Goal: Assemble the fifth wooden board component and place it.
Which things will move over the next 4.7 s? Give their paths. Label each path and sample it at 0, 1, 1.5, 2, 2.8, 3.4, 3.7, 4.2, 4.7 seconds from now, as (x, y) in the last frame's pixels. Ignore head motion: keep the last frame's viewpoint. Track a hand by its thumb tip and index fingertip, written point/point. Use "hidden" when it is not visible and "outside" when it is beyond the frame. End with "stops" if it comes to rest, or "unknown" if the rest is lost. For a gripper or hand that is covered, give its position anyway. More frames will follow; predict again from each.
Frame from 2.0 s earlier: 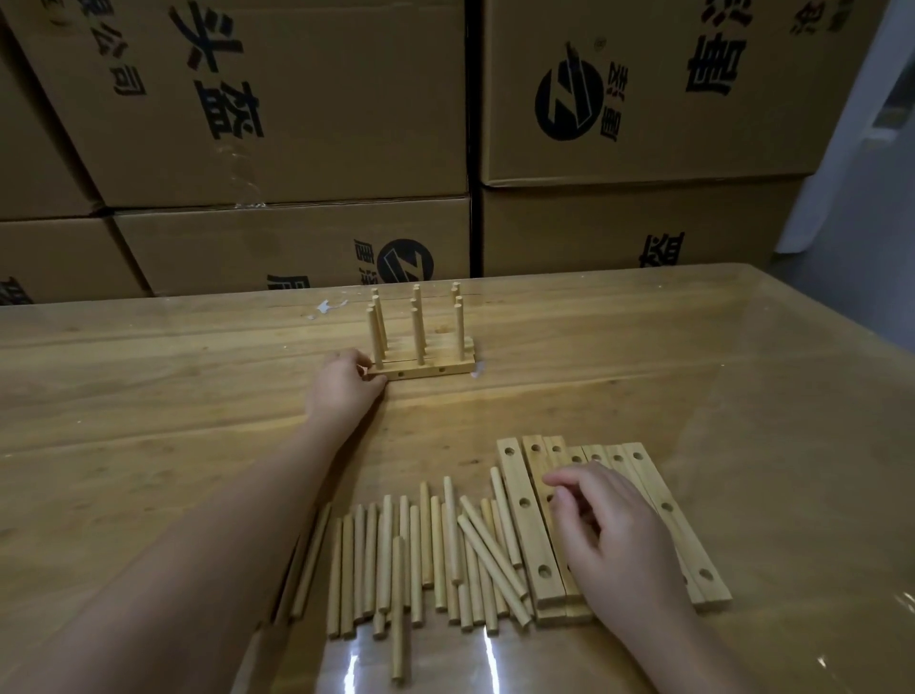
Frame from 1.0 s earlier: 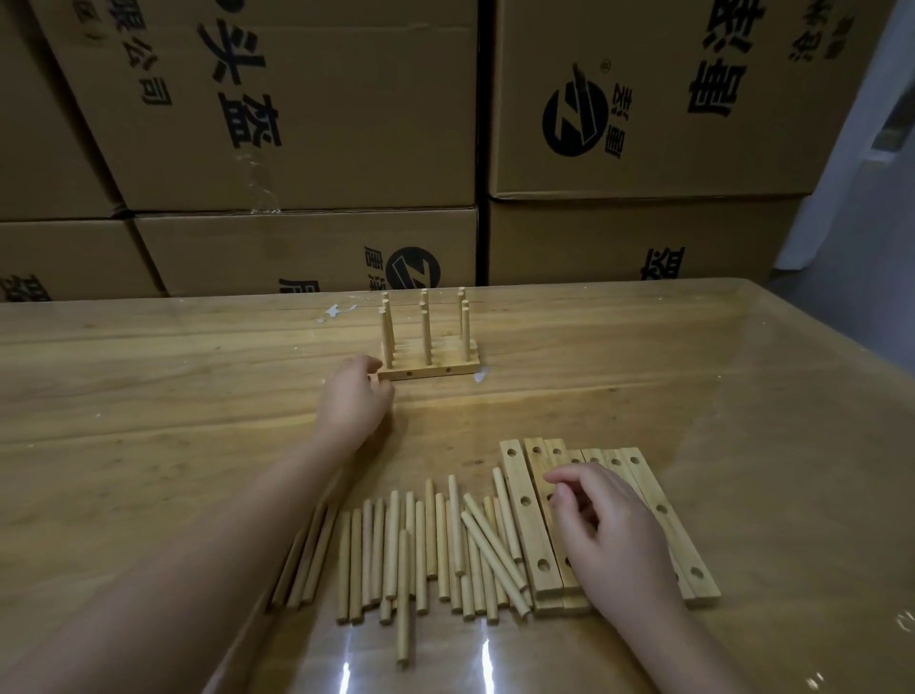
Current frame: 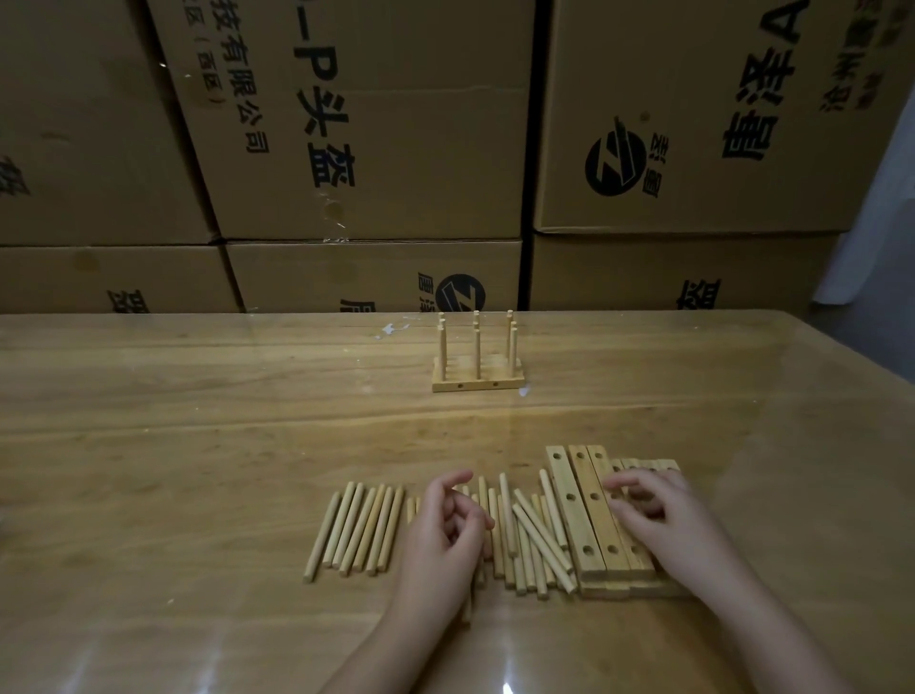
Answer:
wooden bar with holes: (612, 494) (612, 494) (612, 494) (612, 494) (614, 503) (628, 503) (625, 503) (482, 515) (444, 507)
left hand: (474, 512)/(476, 478) (479, 515)/(482, 477) (479, 514)/(481, 478) (480, 513)/(480, 478) (477, 514)/(478, 478) (477, 514)/(478, 478) (480, 512)/(481, 477) (489, 499)/(486, 515) (438, 475)/(479, 478)
right hand: (606, 506)/(598, 492) (599, 512)/(590, 494) (614, 514)/(597, 496) (611, 520)/(595, 488) (624, 509)/(620, 464) (636, 498)/(636, 475) (628, 512)/(649, 527) (483, 575)/(505, 557) (526, 596)/(526, 534)

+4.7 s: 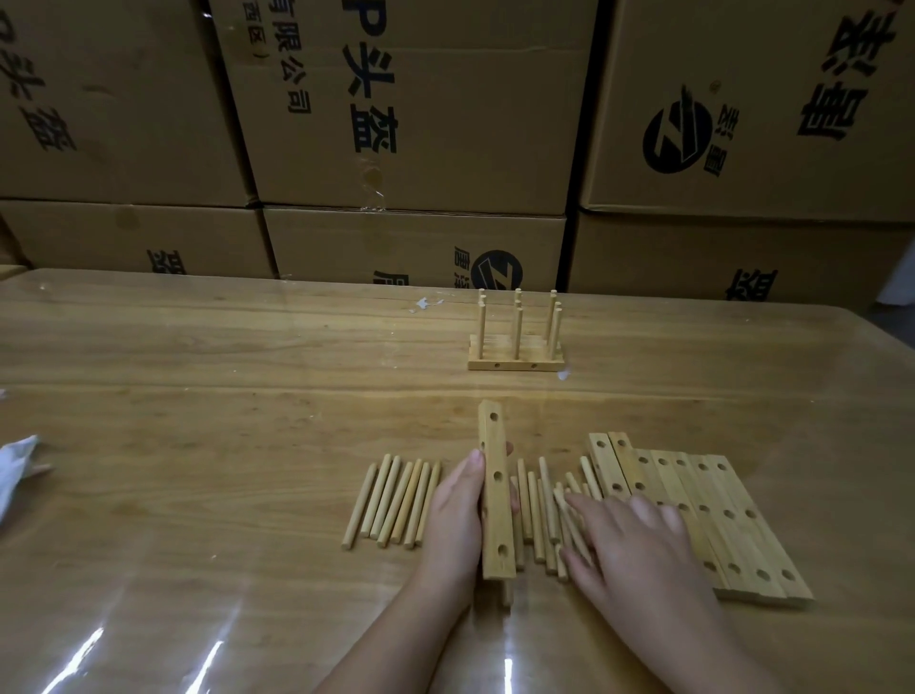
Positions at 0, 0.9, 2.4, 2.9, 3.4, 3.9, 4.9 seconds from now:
wooden bar with holes: (496, 488) (535, 522) (539, 529) (505, 503) (500, 499) (509, 507) (510, 511)
wooden dowel: (575, 532) (640, 484) (632, 478) (545, 409) (531, 402) (555, 415) (576, 438)
wooden dowel: (588, 519) (588, 519) (588, 519) (591, 522) (561, 530) (559, 513) (567, 510)
left hand: (485, 454)/(525, 460) (538, 486)/(569, 466) (545, 489)/(571, 460) (500, 460)/(539, 476) (487, 455)/(520, 485) (509, 468)/(535, 473) (519, 476)/(522, 460)
right hand: (566, 583)/(569, 520) (630, 482)/(607, 460) (627, 482)/(629, 441) (574, 564)/(568, 526) (559, 544)/(541, 508) (567, 529)/(550, 512) (587, 519)/(574, 502)

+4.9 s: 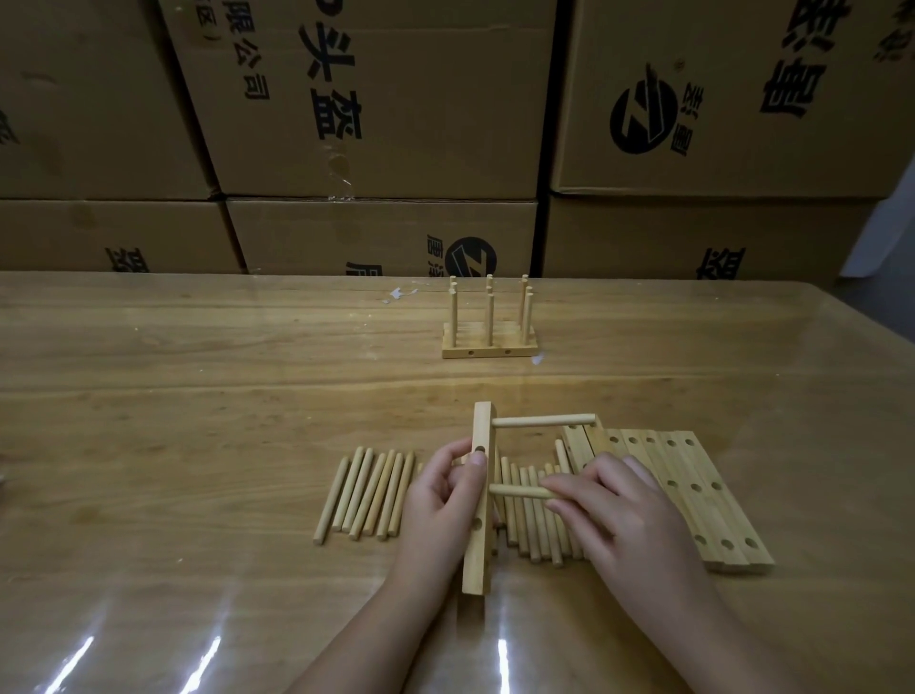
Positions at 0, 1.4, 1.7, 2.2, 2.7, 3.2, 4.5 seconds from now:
wooden bar with holes: (479, 497) (483, 504) (485, 504) (480, 489) (446, 469) (444, 467) (437, 463)
wooden dowel: (543, 421) (550, 432) (552, 434) (533, 405) (456, 361) (454, 360) (483, 378)
wooden dowel: (536, 492) (540, 501) (542, 503) (542, 467) (455, 411) (453, 410) (496, 439)
wooden dowel: hidden hidden hidden (564, 513) (564, 513) (552, 513) (492, 523)
left hand: (487, 461)/(491, 445) (489, 469)/(495, 448) (490, 472)/(495, 446) (475, 452)/(496, 449) (428, 433)/(465, 441) (427, 431)/(462, 438) (432, 423)/(465, 444)
right hand: (554, 500)/(542, 484) (551, 499)/(533, 500) (552, 503)/(529, 503) (580, 462)/(586, 415) (523, 556)/(511, 487) (547, 559)/(531, 539) (544, 544)/(506, 510)

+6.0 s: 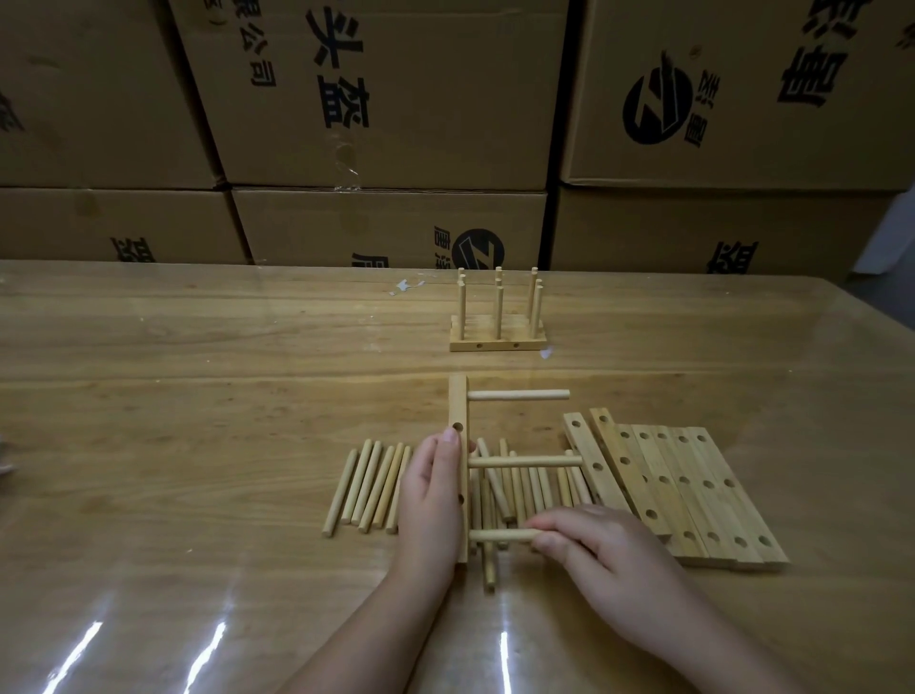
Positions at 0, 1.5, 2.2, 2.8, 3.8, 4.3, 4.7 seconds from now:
wooden bar with holes: (460, 468) (534, 446) (540, 458) (519, 457) (499, 379) (499, 361) (500, 353)
wooden dowel: (519, 395) (478, 380) (488, 407) (463, 407) (458, 345) (461, 323) (459, 320)
wooden dowel: (525, 461) (540, 383) (543, 402) (518, 404) (499, 344) (498, 327) (498, 318)
wooden dowel: (520, 537) (606, 390) (610, 401) (581, 404) (542, 341) (537, 333) (536, 319)
left hand: (449, 435)/(478, 454) (482, 441)/(492, 429) (495, 458)/(488, 436) (458, 463)/(470, 449) (460, 381)/(451, 365) (486, 359)/(452, 354) (485, 349)/(445, 337)
right hand: (531, 533)/(506, 525) (620, 451)/(604, 438) (621, 460)/(606, 441) (616, 460)/(595, 443) (590, 486)/(571, 471) stops

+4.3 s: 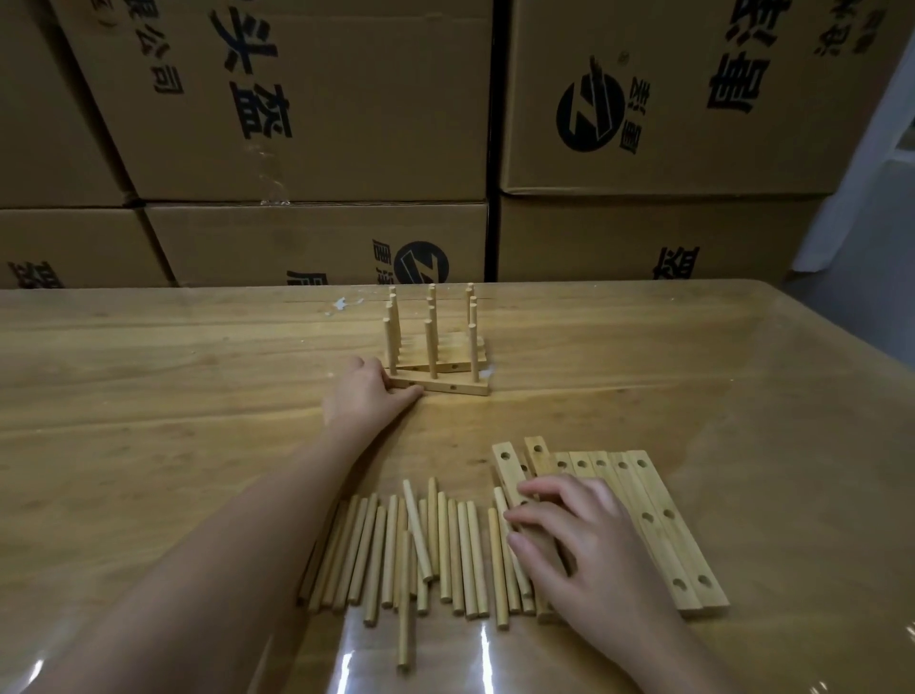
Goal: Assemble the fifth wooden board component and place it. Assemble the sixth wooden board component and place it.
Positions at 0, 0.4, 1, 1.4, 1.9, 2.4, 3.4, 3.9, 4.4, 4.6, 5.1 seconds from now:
wooden bar with holes: (540, 456) (540, 456) (540, 456) (540, 456) (540, 456) (597, 480) (411, 511) (373, 496) (380, 496) (379, 495) (386, 499)
wooden dowel: (473, 353) (473, 338) stops
wooden dowel: (403, 598) (403, 598) (403, 598) (403, 598) (403, 598) (403, 598) (403, 598) (407, 624) (432, 622) (439, 604) (497, 525)
left hand: (421, 384)/(386, 380) (421, 373)/(378, 362) (415, 367)/(380, 357) (385, 415)/(397, 396) (451, 514)/(457, 514) (425, 503)/(438, 510) (386, 465)/(434, 474) (359, 452)/(411, 457) (368, 454)/(423, 458) (368, 456)/(425, 458) (376, 455)/(434, 455)
right hand: (513, 535)/(498, 515) (512, 532)/(498, 512) (512, 530)/(502, 513) (511, 528)/(505, 481) (544, 514)/(569, 435) (586, 498)/(606, 445) (477, 565)/(464, 536) (411, 678)/(381, 640) (433, 668)/(417, 659) (441, 640)/(419, 630) (490, 547)/(496, 530)

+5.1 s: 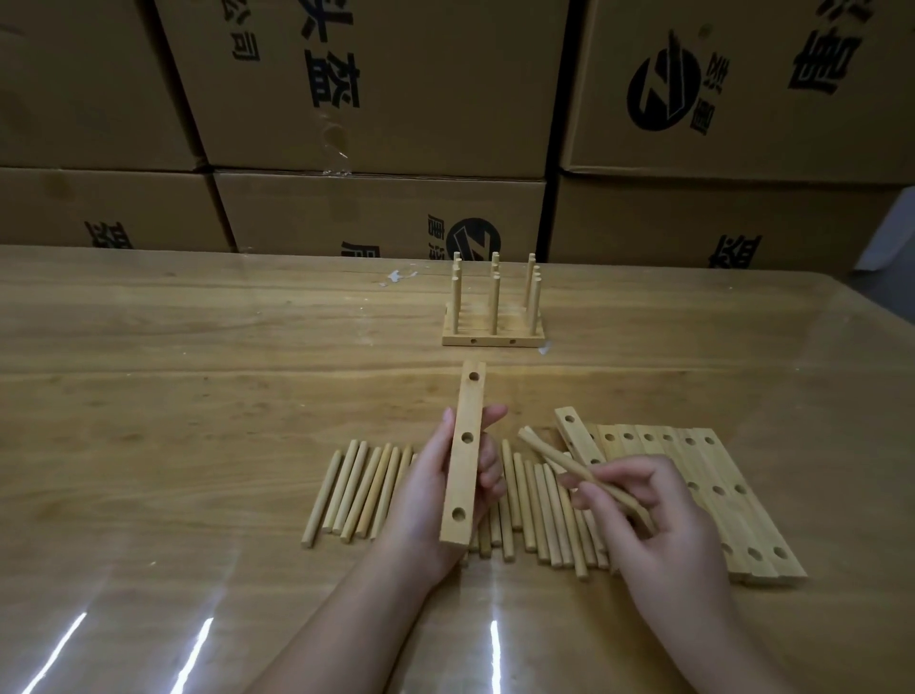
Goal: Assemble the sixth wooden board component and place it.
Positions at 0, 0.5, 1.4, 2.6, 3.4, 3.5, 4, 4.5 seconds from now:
wooden bar with holes: (463, 452) (500, 464) (510, 468) (516, 447) stops
wooden dowel: (586, 477) (597, 449) (586, 429) (600, 435) stops
left hand: (460, 408)/(514, 412) (493, 421)/(537, 425) (507, 447)/(530, 435) (524, 457)/(531, 417) stops
right hand: (583, 495)/(591, 478) (605, 472)/(603, 453) (616, 463)/(589, 431) (638, 464)/(614, 441) (636, 448)/(619, 467) (636, 452)/(615, 467) (633, 457)/(615, 480) (645, 454)/(608, 476)

